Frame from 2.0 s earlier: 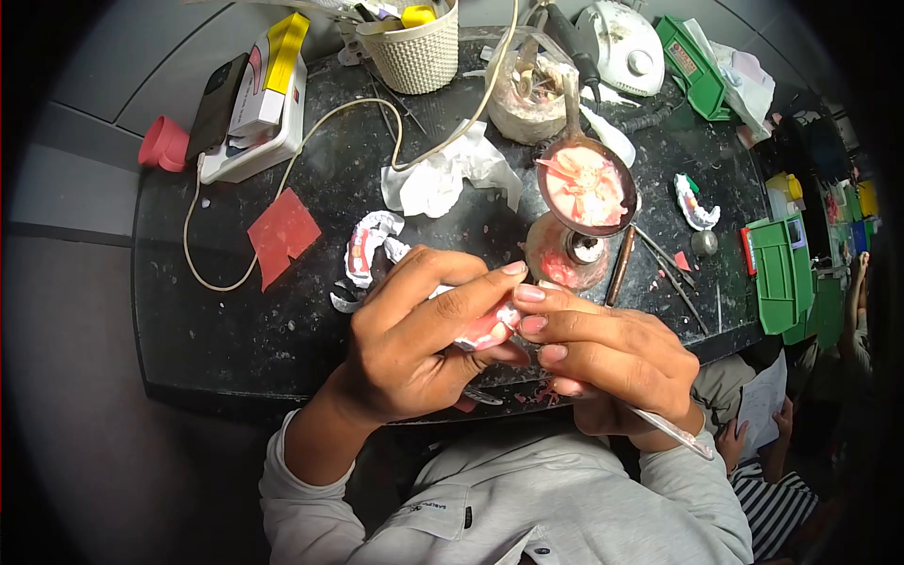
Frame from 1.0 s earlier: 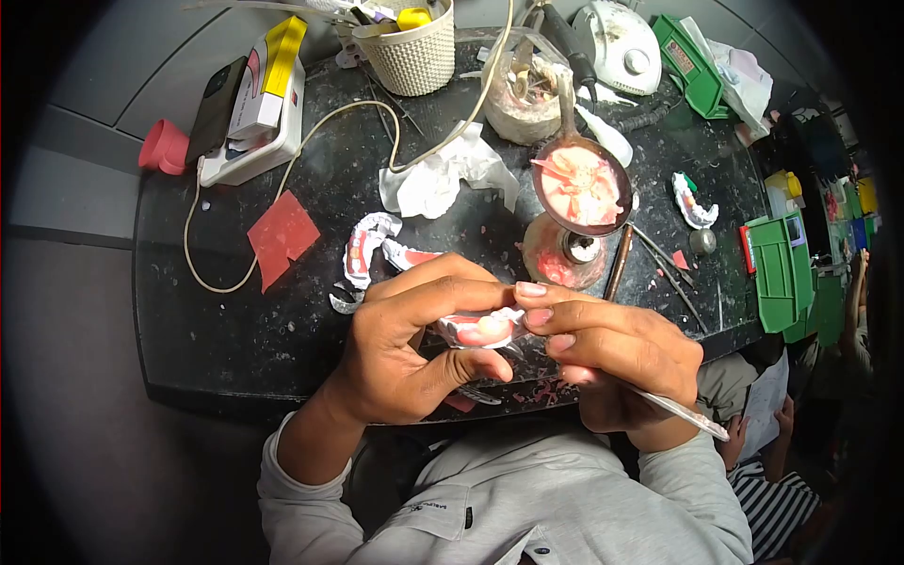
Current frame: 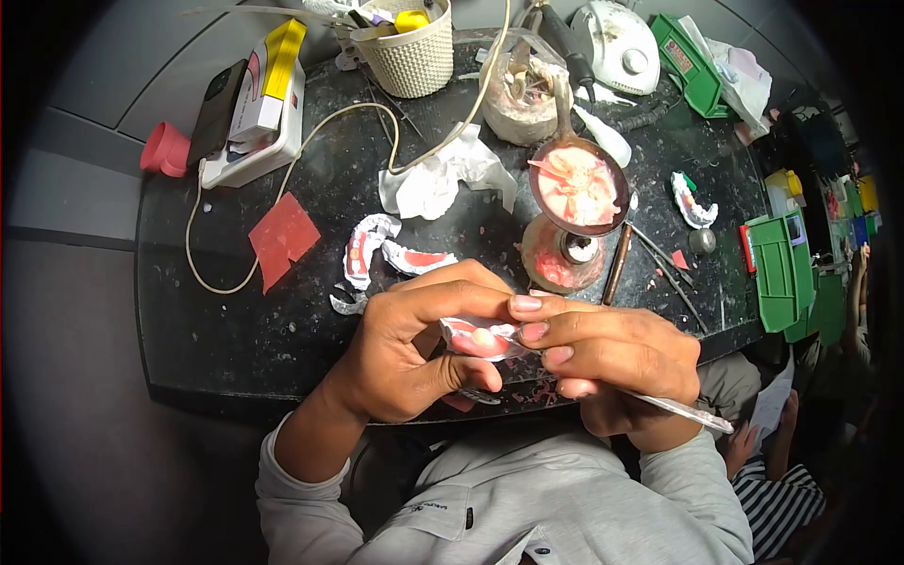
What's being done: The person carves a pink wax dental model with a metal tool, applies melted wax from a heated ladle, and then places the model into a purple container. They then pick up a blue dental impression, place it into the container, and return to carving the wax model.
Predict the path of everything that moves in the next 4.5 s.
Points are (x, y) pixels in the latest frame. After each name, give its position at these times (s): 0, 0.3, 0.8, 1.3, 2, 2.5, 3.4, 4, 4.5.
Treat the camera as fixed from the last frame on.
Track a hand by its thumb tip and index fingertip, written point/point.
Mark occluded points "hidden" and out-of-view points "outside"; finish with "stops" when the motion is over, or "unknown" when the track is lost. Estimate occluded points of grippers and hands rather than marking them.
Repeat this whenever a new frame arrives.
white dental model with pink wax: (480, 339) (479, 338) (475, 329) (453, 327) (465, 336) (465, 362) (444, 390) (449, 408) (453, 408)
flat metal wax carving tool: (638, 395) (635, 394) (649, 360) (626, 388) (600, 388) (592, 408) (574, 420) stops
left hand: (507, 376)/(525, 311) (505, 373)/(521, 309) (490, 392)/(517, 310) (502, 345)/(461, 304) (425, 304)/(504, 313) (441, 319)/(492, 344) (473, 308)/(456, 399) (442, 331)/(477, 414) (454, 327)/(509, 362)
right hand: (541, 385)/(551, 352) (535, 384)/(541, 350) (577, 334)/(575, 306) (540, 380)/(544, 334) (528, 382)/(529, 344) (509, 407)/(515, 371) (491, 418)/(501, 393) (495, 429)/(502, 403) (495, 432)/(500, 401)

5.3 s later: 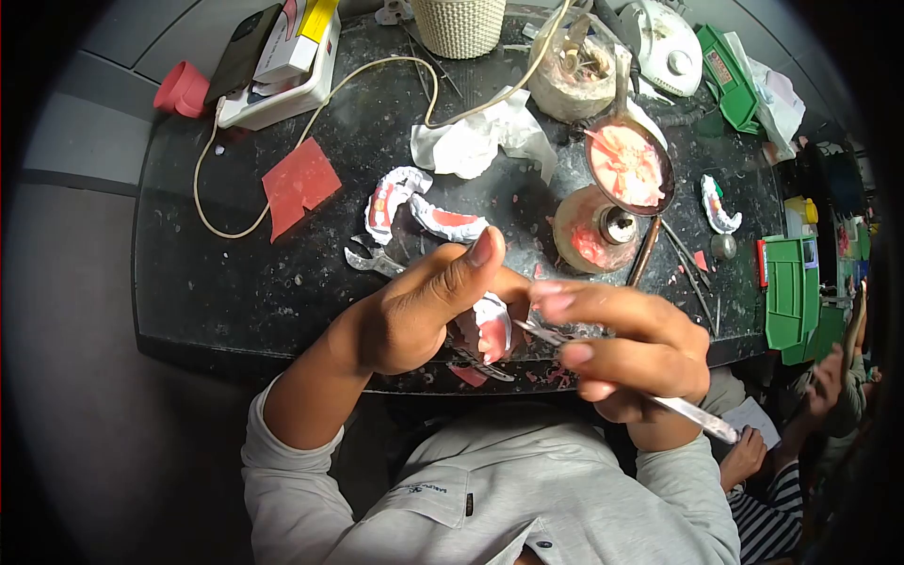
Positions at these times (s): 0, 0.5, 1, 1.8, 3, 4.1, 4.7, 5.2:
white dental model with pink wax: (490, 326) (490, 332) (488, 325) (421, 324) (433, 295) (455, 271) (454, 261) (459, 259)
flat metal wax carving tool: (636, 387) (622, 394) (621, 386) (587, 378) (635, 381) (692, 296) stops
purple denture case: hidden hidden hidden (814, 259) (814, 259) (814, 259) (814, 259) (832, 281)
left hand: (480, 217)/(527, 339) (488, 260)/(512, 309) (496, 232)/(499, 321) (434, 218)/(461, 300) (434, 177)/(492, 326) (465, 178)/(516, 306) (456, 169)/(512, 292) (457, 169)/(513, 291)
right hand: (584, 403)/(576, 343) (532, 378)/(543, 349) (534, 355)/(543, 337) (550, 371)/(557, 345) (604, 403)/(603, 370) (705, 339)/(716, 340) (814, 287)/(829, 264) (824, 286)/(843, 289)

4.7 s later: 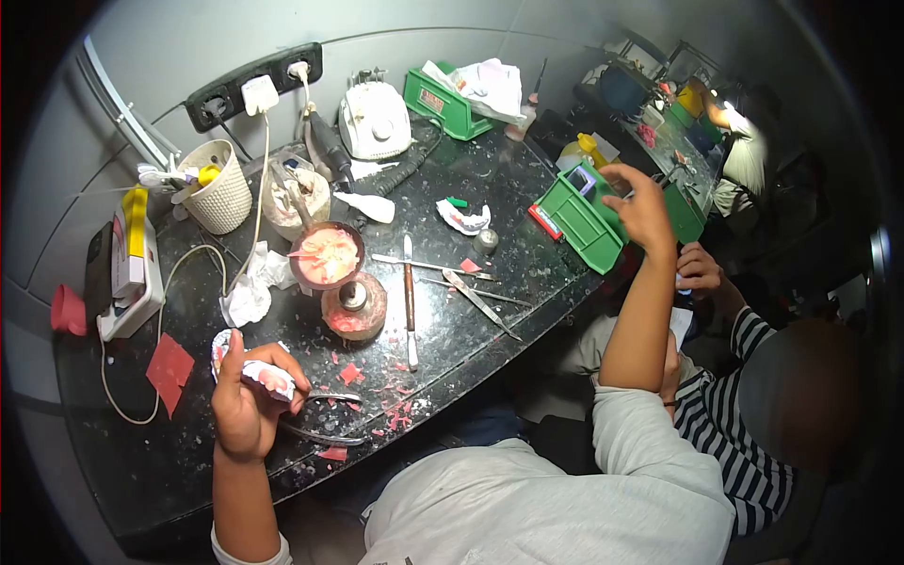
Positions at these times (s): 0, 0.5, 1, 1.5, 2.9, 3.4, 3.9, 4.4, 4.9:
white dental model with pink wax: (268, 379) (270, 375) (293, 362) (278, 371) stops
purple denture case: (582, 179) (606, 180) (587, 213) (417, 434) (398, 503) (385, 474) (387, 453) (370, 451) (374, 453)
left hand: (224, 325)/(295, 379) (225, 324)/(294, 378) (326, 371)/(289, 344) (387, 464)/(375, 383) (432, 482)/(359, 517) (438, 469)/(354, 460) (368, 482)/(365, 426) (330, 486)/(344, 419) (423, 455)/(343, 454)
right hand: (603, 197)/(604, 169) (608, 189)/(630, 173) (618, 194)/(612, 181) (438, 359)/(433, 383) (445, 483)/(379, 455) (431, 464)/(382, 443) (429, 423)/(388, 401) (422, 446)/(393, 428) (415, 433)/(383, 415)

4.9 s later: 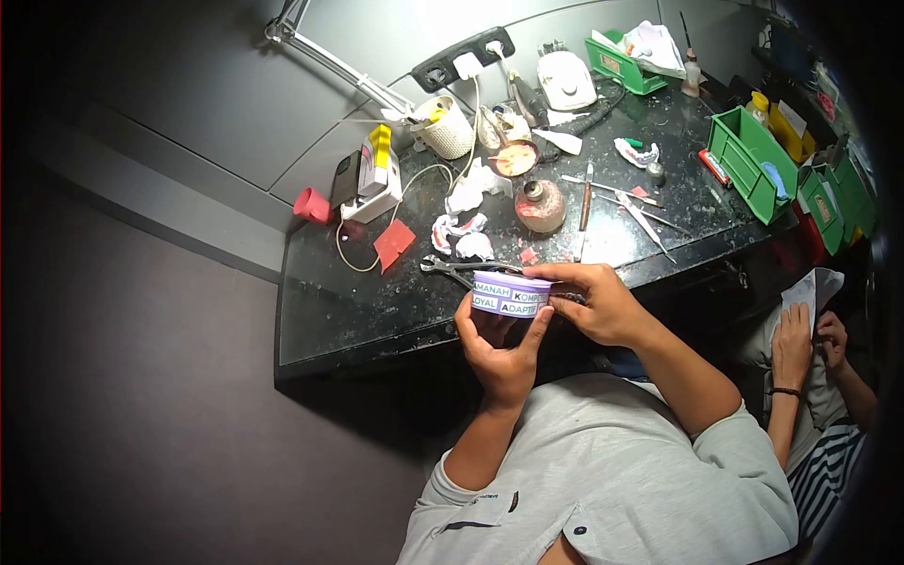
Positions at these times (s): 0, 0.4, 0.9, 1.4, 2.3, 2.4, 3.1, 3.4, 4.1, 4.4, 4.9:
purple denture case: (511, 295) (518, 296) (510, 294) (512, 294) (499, 302) (497, 302) (514, 301) (524, 302) (536, 301) (532, 305) (522, 309)
left hand: (546, 307)/(486, 283) (553, 310)/(493, 283) (492, 298)/(484, 271) (468, 297)/(516, 282) (468, 314)/(492, 278) (456, 309)/(489, 275) (502, 321)/(497, 281) (520, 316)/(511, 285) (504, 310)/(521, 280) (487, 312)/(512, 286) (467, 315)/(510, 285)
right hand: (552, 298)/(529, 269) (557, 298)/(535, 273) (547, 301)/(534, 275) (542, 318)/(528, 271) (547, 319)/(518, 295) (541, 321)/(510, 304) (528, 330)/(521, 272) (531, 316)/(528, 272) (556, 267)/(545, 264) (562, 264)/(548, 270) (568, 257)/(550, 290)

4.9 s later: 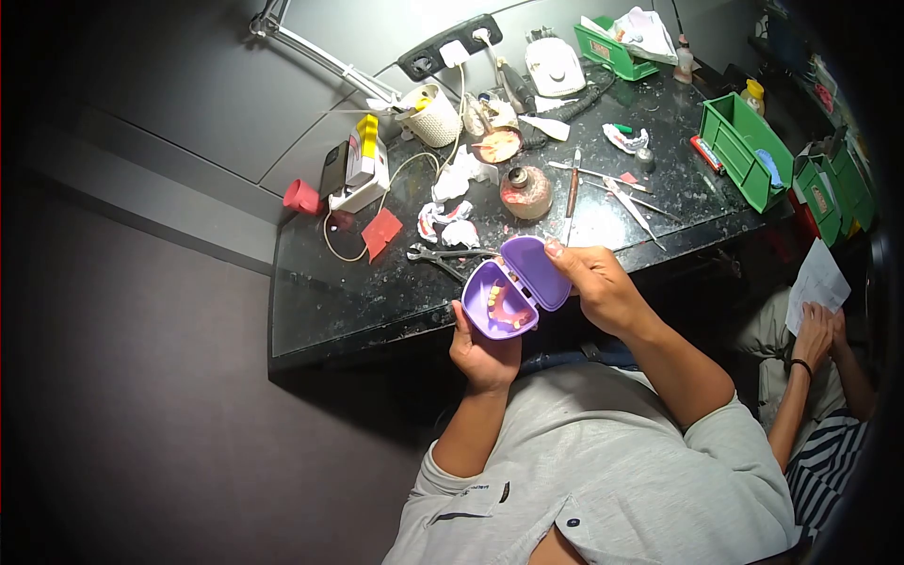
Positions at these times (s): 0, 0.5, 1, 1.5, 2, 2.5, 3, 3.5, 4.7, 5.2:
purple denture case: (504, 297) (490, 308) (484, 322) (491, 318) (493, 322) (523, 324) (511, 323) (513, 324) (520, 293) (531, 285)
left hand: (450, 303)/(493, 273) (437, 285)/(484, 264) (454, 272)/(498, 276) (459, 269)/(497, 274) (459, 272)/(495, 277) (493, 288)/(533, 288) (475, 284)/(520, 281) (471, 283)/(520, 278) (483, 283)/(503, 256) (507, 280)/(512, 263)
right hand: (550, 244)/(533, 278) (534, 297)/(522, 304) (517, 355)/(516, 344) (525, 345)/(527, 337) (534, 359)/(543, 348) (545, 296)/(555, 317) (541, 320)/(550, 332) (542, 325)/(551, 332) (520, 338)/(525, 260) (535, 312)/(522, 261)

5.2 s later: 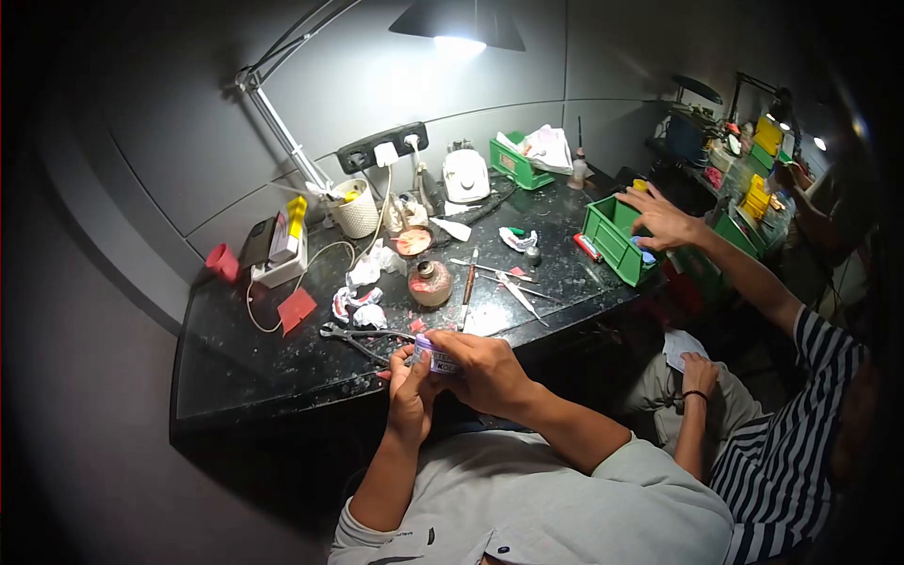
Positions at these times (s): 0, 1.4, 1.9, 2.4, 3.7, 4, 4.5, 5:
blue dental impression cast: hidden (587, 257) (587, 257) hidden (590, 220) (535, 246) (499, 292) (487, 311)
right hand: (441, 376)/(432, 331) (502, 299)/(512, 266) (593, 255)/(587, 241) (584, 256)/(582, 255) (623, 235)/(609, 198) (552, 248)/(546, 227) (517, 265)/(519, 277) (500, 284)/(506, 294)

